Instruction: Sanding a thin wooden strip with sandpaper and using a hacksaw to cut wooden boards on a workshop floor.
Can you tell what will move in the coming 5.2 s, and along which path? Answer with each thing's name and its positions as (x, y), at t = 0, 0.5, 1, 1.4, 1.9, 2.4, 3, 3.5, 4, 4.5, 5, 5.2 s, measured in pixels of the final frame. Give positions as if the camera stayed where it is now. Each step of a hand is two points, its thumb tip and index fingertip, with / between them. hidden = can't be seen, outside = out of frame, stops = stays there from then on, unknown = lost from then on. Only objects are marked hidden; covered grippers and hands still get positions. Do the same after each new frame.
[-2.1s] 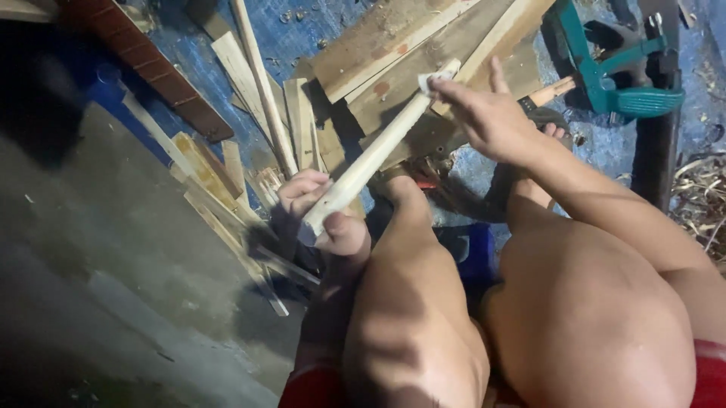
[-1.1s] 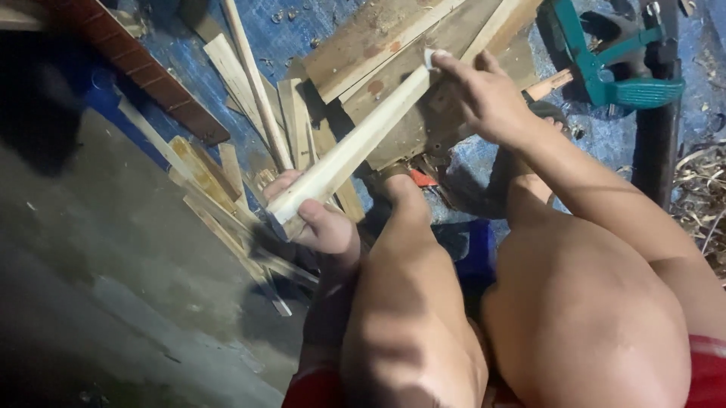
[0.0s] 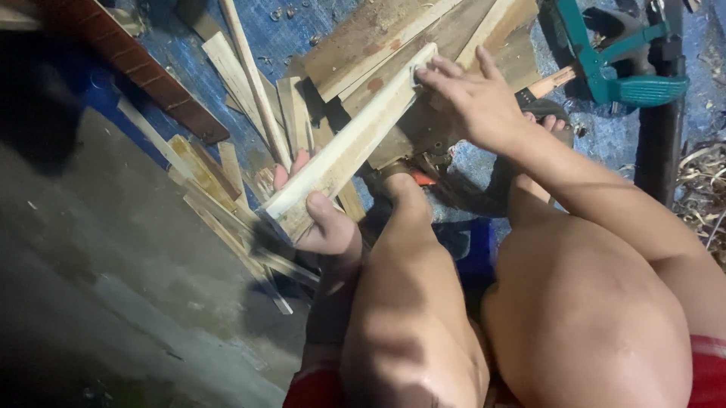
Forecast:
thin pale wooden strip: (354, 143) (354, 142) (355, 144) (352, 143) (350, 142) (355, 144) (356, 142) (356, 143) (362, 147) (365, 152) (364, 156) (370, 155)
small piece of sandpaper: (419, 76) (408, 74) (415, 74) (401, 96) (393, 105) (404, 94) (434, 62) (433, 49) (427, 51) (422, 56) (394, 94) (427, 66)
left hand: (312, 193)/(278, 169) (313, 193)/(279, 169) (315, 192)/(281, 168) (311, 189)/(276, 165) (309, 191)/(274, 167) (312, 193)/(278, 169) (313, 195)/(281, 171) (314, 196)/(282, 170) (320, 201)/(293, 173) (336, 215)/(309, 182) (334, 218)/(304, 190) (340, 218)/(311, 192)
right hand: (442, 103)/(427, 69) (431, 106)/(416, 71) (439, 111)/(417, 73) (423, 121)/(405, 89) (429, 136)/(398, 97) (435, 125)/(406, 87) (445, 106)/(425, 68) (449, 94)/(435, 44) (452, 84)/(431, 45) (449, 91)/(424, 59) (434, 123)/(403, 89) (450, 97)/(416, 75)

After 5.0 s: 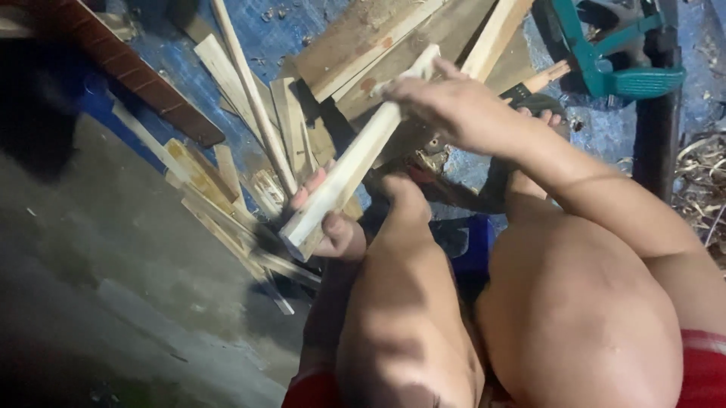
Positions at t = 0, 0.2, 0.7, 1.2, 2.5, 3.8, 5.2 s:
thin pale wooden strip: (361, 153) (367, 152) (380, 155) (380, 151) (378, 159) (357, 152) (377, 159)
small piece of sandpaper: (390, 88) (424, 59) (416, 73) (405, 83) (384, 124) (427, 46) (415, 62)
left hand: (331, 216)/(301, 188) (338, 216)/(308, 190) (358, 220)/(333, 191) (356, 217)/(333, 191) (378, 228)/(351, 194) (326, 223)/(312, 195) (363, 239)/(357, 226)
right hand: (432, 117)/(400, 84) (449, 90)/(413, 69) (441, 98)/(414, 84) (438, 102)/(410, 83) (420, 140)/(390, 119) (449, 66)/(432, 42) (437, 69)/(422, 57)

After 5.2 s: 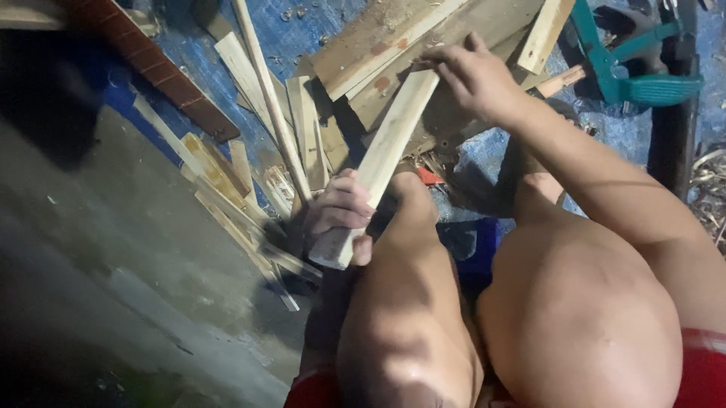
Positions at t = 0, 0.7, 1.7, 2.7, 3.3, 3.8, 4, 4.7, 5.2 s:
thin pale wooden strip: (383, 156) (357, 155) (398, 155) (357, 143) (351, 136) (352, 142) (354, 138) (350, 140) (345, 142)
small piece of sandpaper: (423, 63) (407, 77) (438, 64) (432, 38) (394, 66) (374, 93) (394, 61) (394, 57) (357, 109)
left hand: (369, 235)/(363, 222) (332, 223)/(326, 208) (389, 234)/(384, 221) (313, 223)/(312, 202) (324, 198)/(297, 173) (333, 201)/(311, 166) (335, 202)/(308, 174) (330, 199)/(306, 174) (333, 199)/(311, 179)
right hand: (444, 71)/(429, 59) (431, 88)/(413, 72) (447, 72)/(432, 64) (448, 43)/(438, 25) (405, 98)/(386, 73) (396, 107)/(369, 91) (410, 87)/(388, 69) (406, 86)/(385, 62) (396, 124)/(362, 110)

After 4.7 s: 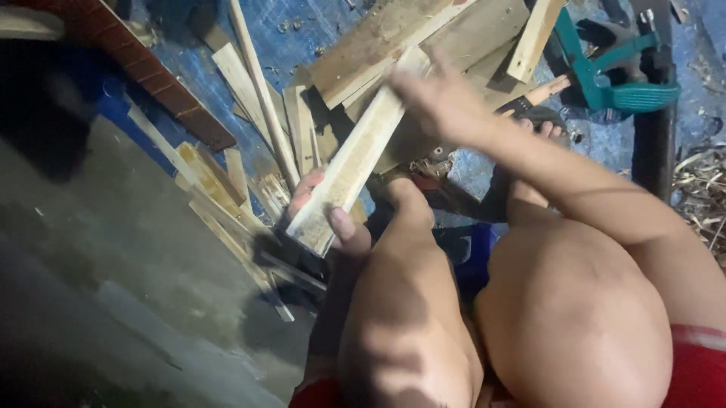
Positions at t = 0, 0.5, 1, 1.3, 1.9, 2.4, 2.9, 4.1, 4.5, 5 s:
thin pale wooden strip: (360, 150) (355, 152) (347, 138) (350, 135) (353, 142) (354, 142) (356, 142) (360, 143) (360, 145) (365, 139)
small piece of sandpaper: (403, 70) (365, 119) (424, 55) (382, 108) (423, 74) (434, 58) (433, 63) (430, 75) (425, 80) (398, 109)
left hand: (338, 207)/(315, 182) (342, 207)/(320, 187) (296, 196)/(296, 168) (295, 198)/(288, 171) (311, 195)/(296, 174) (320, 198)/(303, 178) (320, 196)/(297, 180) (324, 199)/(306, 180) (323, 199)/(297, 185) (334, 195)/(307, 180)
right hand: (413, 98)/(394, 74) (403, 135)/(371, 121) (439, 77)/(427, 48) (417, 136)/(386, 108) (442, 113)/(420, 74) (449, 85)/(434, 60) (435, 94)/(428, 74) (439, 102)/(426, 90) (430, 112)/(424, 108) (405, 159)/(387, 126)

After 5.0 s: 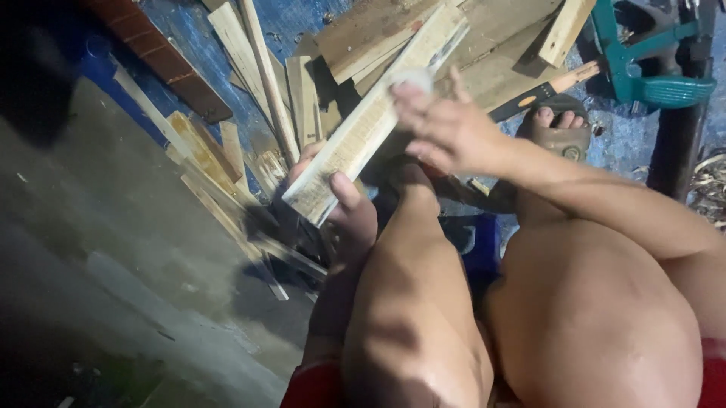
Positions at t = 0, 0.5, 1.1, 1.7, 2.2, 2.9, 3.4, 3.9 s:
thin pale wooden strip: (374, 113) (380, 113) (382, 116) (384, 123) (387, 124) (385, 122) (388, 130) (385, 123)
small piece of sandpaper: (411, 84) (424, 67) (414, 67) (389, 82) (388, 98) (391, 82) (400, 89) hidden
left hand: (338, 174)/(309, 157) (338, 173)/(311, 153) (358, 181)/(334, 161) (370, 187)/(341, 165) (369, 190)/(336, 170) (374, 190)/(340, 178) (372, 191)/(337, 176) (357, 184)/(331, 159)
right hand: (415, 139)/(397, 102) (425, 126)/(418, 71) (431, 111)/(409, 82) (415, 100)/(406, 58) (416, 116)/(391, 88) (416, 106)/(393, 80) (414, 113)/(392, 87) (478, 37)/(469, 6)

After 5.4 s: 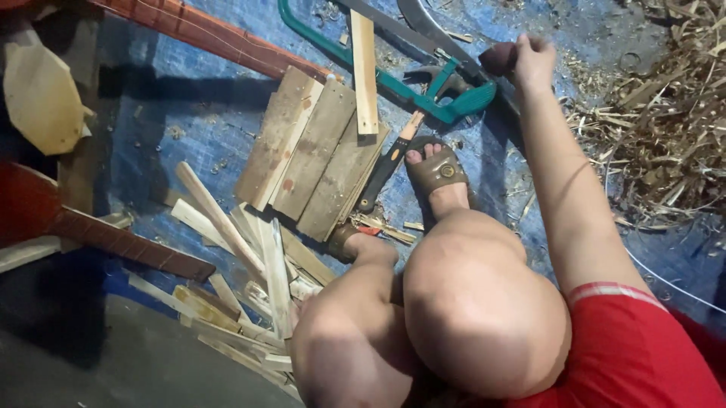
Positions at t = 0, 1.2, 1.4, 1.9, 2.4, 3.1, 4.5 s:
thin pale wooden strip: (276, 278) (226, 240) stops
small piece of sandpaper: (498, 59) (528, 42) stops
teal hacksaw: (372, 66) (383, 30) (392, 18) (443, 3) (386, 20) (374, 32) (411, 59)
narrow yellowish wooden board: (364, 71) (374, 88) (370, 93) (363, 83) (336, 91) (335, 97) (335, 97)
left hand: (289, 248)/(297, 242) (337, 155)/(345, 117) (331, 156)/(327, 127) (354, 111)/(338, 78) (333, 122)/(320, 94) (346, 126)/(320, 94) (355, 133)/(322, 94)
right hand: (525, 33)/(525, 33) (461, 105)/(473, 83) (465, 92)/(483, 77) (490, 68)/(489, 70) (431, 88)/(436, 102) (415, 89)/(420, 104) (483, 136)/(483, 148)

